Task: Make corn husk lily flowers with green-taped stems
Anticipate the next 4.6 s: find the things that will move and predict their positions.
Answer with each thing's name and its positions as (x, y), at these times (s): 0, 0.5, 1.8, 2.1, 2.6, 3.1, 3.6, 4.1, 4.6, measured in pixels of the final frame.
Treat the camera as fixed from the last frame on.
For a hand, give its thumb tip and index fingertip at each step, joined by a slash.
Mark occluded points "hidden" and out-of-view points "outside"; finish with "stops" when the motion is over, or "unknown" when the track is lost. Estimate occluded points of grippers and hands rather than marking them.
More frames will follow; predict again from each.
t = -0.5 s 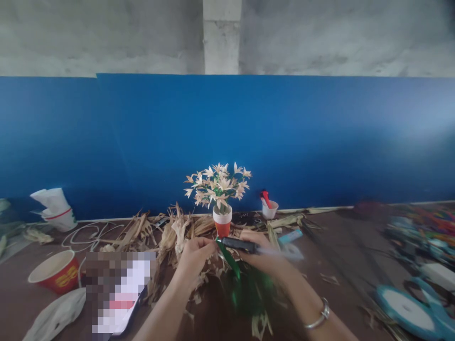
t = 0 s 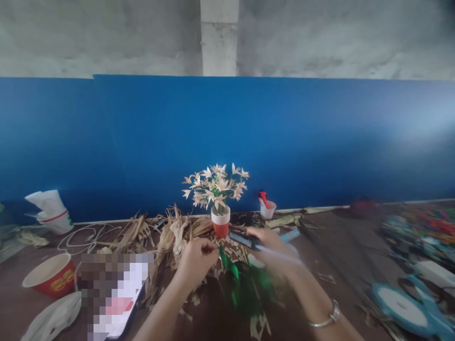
black hot glue gun: (249, 242) hidden (296, 260) stops
green ribbon on a thin stem: (230, 262) (236, 270) (228, 253) (233, 256) (236, 267) (233, 260) (233, 260) (226, 254) (238, 263)
left hand: (214, 250)/(216, 253) (220, 252)/(220, 257) (218, 248)/(218, 254) (216, 252)/(220, 255) (222, 269)/(226, 272) (226, 256)/(231, 262) (221, 250)/(227, 253) (215, 250)/(221, 250) (221, 254)/(224, 253)

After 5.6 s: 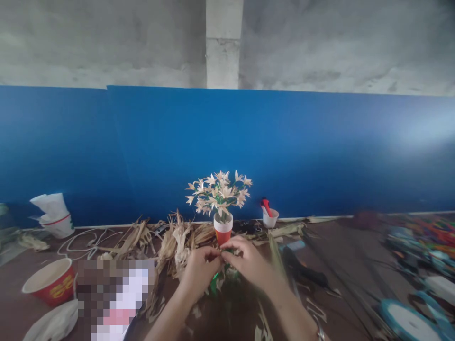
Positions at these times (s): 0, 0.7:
green ribbon on a thin stem: (217, 276) (227, 261)

